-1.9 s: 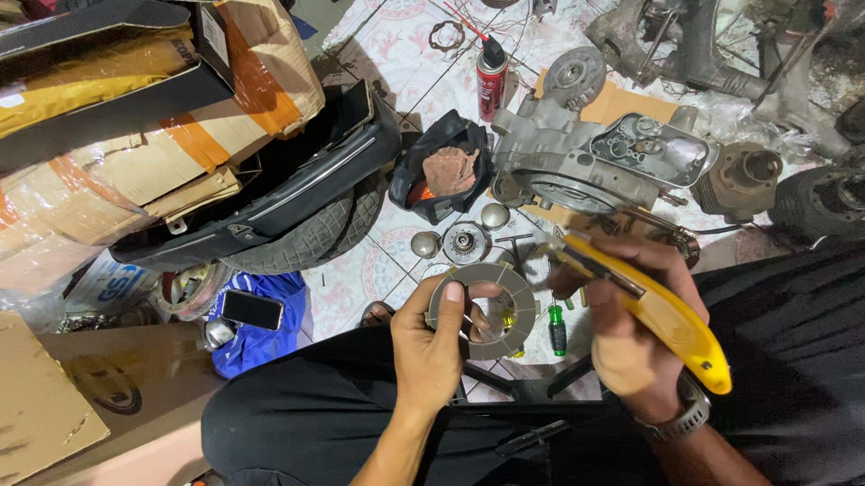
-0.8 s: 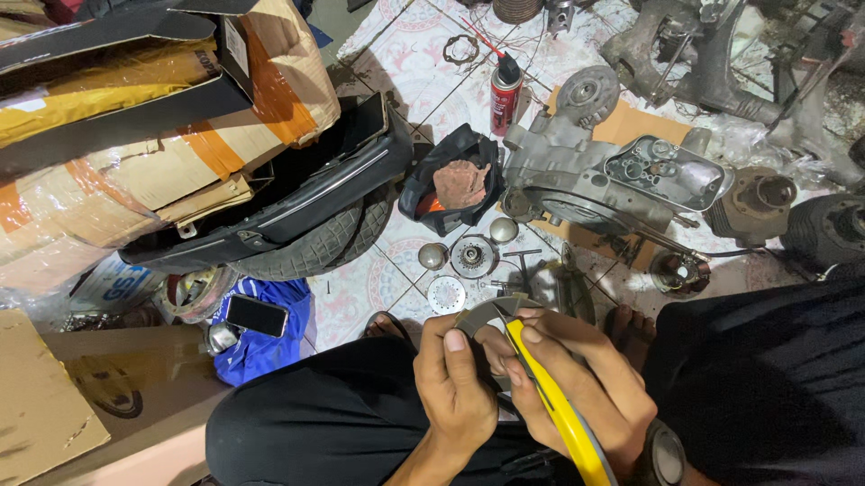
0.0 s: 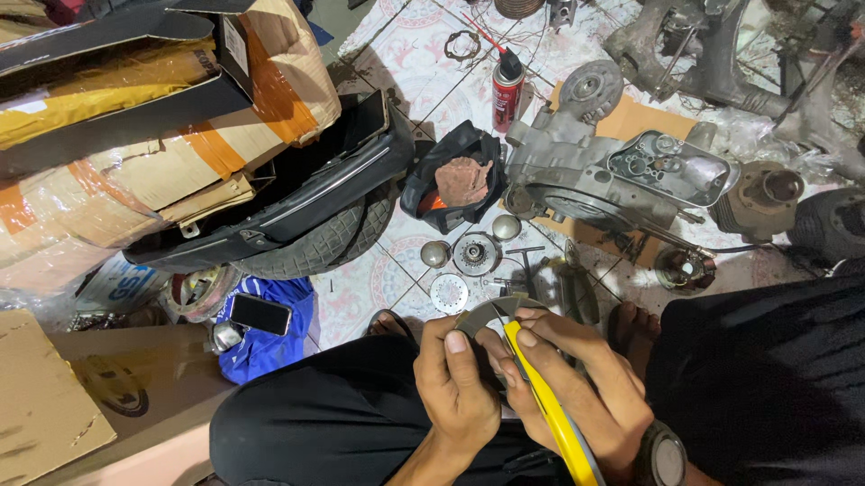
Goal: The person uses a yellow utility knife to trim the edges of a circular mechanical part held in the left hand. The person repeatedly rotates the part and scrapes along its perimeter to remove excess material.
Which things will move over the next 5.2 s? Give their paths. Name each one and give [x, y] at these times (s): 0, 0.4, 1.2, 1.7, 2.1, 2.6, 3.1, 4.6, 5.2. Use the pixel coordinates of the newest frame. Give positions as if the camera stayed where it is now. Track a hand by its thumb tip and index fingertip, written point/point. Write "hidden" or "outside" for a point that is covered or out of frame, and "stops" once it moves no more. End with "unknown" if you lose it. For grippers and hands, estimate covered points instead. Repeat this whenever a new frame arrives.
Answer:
right hand: [514, 365]/[520, 331] [507, 359]/[515, 332] [511, 365]/[516, 339] stops

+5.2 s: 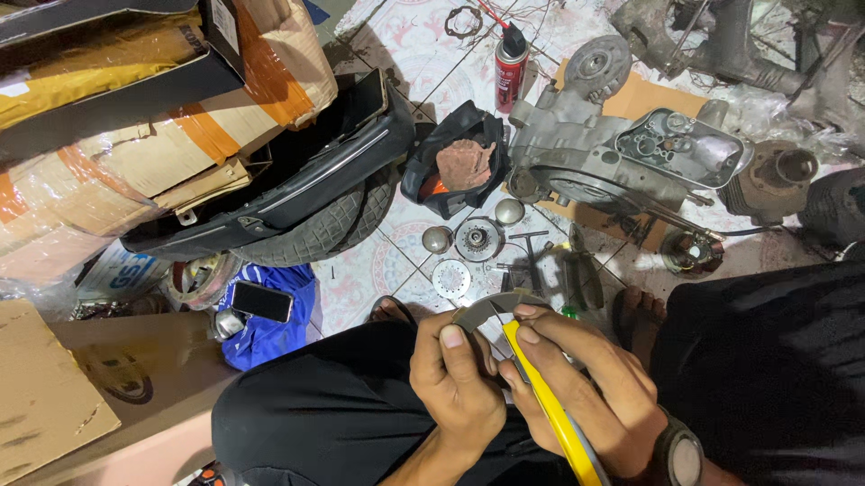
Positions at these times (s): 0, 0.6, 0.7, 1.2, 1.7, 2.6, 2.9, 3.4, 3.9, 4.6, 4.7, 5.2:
yellow utility knife: [554, 405] [545, 406] [541, 405] [544, 411] [543, 413] [547, 414] [549, 414] [552, 414] [557, 415] [614, 402] [619, 399] [616, 391]
right hand: [509, 366]/[520, 332] [505, 361]/[515, 332] [504, 363]/[512, 334] [508, 370]/[516, 341] [508, 377]/[515, 344] [511, 377]/[518, 349] [510, 374]/[518, 348] [514, 377]/[518, 346] [513, 373]/[521, 346] [541, 351]/[546, 321] [541, 349]/[542, 317] [540, 341]/[545, 311]

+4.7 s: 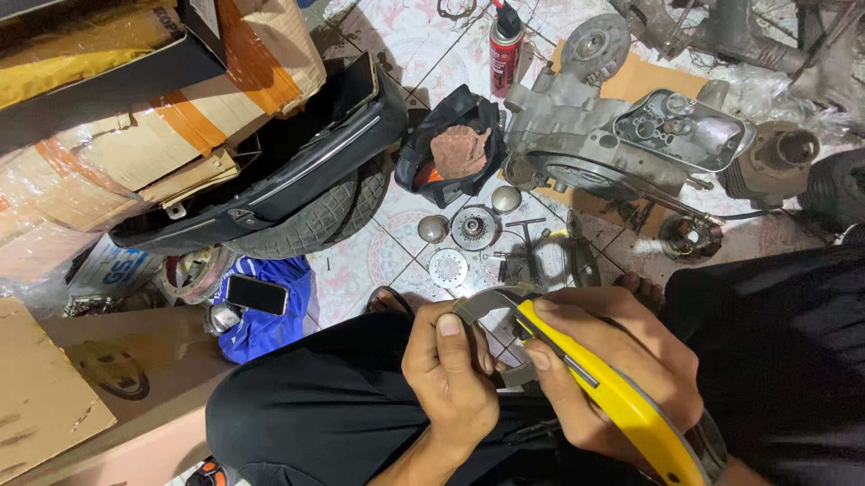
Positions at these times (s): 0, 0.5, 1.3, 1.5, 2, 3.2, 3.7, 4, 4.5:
yellow utility knife: [619, 394] [615, 387] [616, 388] [617, 391] [620, 393] [637, 390] [637, 380] [631, 383] [609, 389]

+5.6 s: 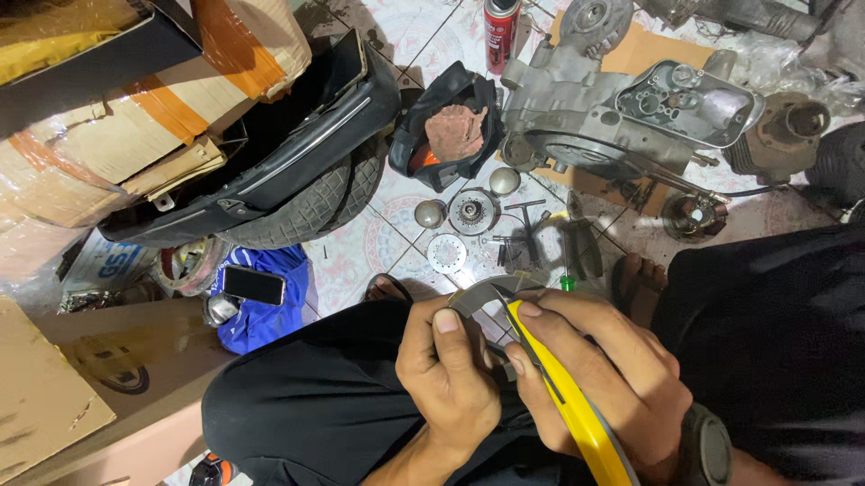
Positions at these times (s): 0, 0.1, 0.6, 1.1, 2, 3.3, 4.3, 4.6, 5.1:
yellow utility knife: [569, 397] [571, 397] [568, 400] [569, 403] [608, 394] [639, 389] [662, 372] stops
right hand: [520, 343]/[521, 314] [526, 345]/[523, 316] [523, 354]/[522, 320] [521, 360]/[522, 329] [542, 351]/[545, 309] [555, 338]/[548, 308] [559, 325]/[556, 296] stops

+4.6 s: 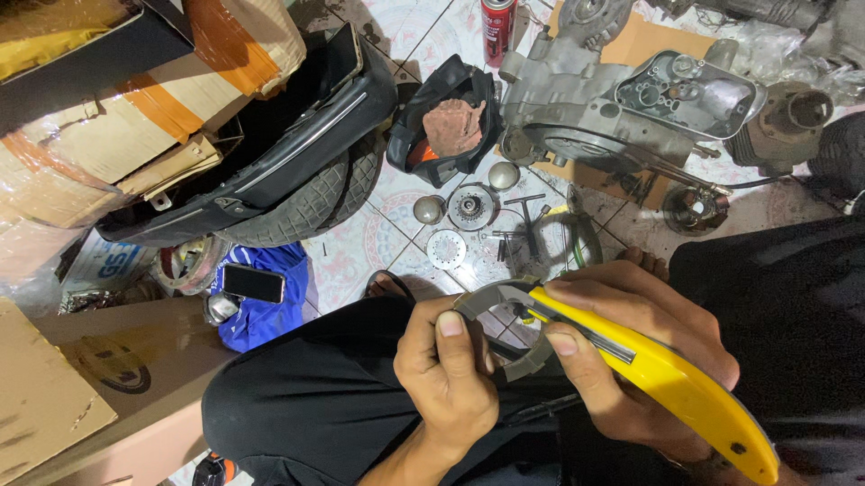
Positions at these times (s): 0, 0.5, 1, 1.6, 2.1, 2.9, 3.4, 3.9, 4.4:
yellow utility knife: [658, 371] [657, 374] [658, 374] [659, 373] [646, 384] [667, 383] [652, 364] [647, 372] [583, 405]
gray ring-shaped clutch plate: [489, 297] [490, 298] [490, 297] [491, 298] [491, 298] [491, 295] [490, 280] [484, 282] [480, 281]
right hand: [558, 324]/[555, 295] [556, 327]/[557, 296] [557, 326]/[555, 300] [559, 326]/[561, 296] [551, 335]/[552, 303] [564, 338]/[565, 306] [584, 349]/[563, 311] [558, 357]/[569, 314] [516, 351]/[517, 325]

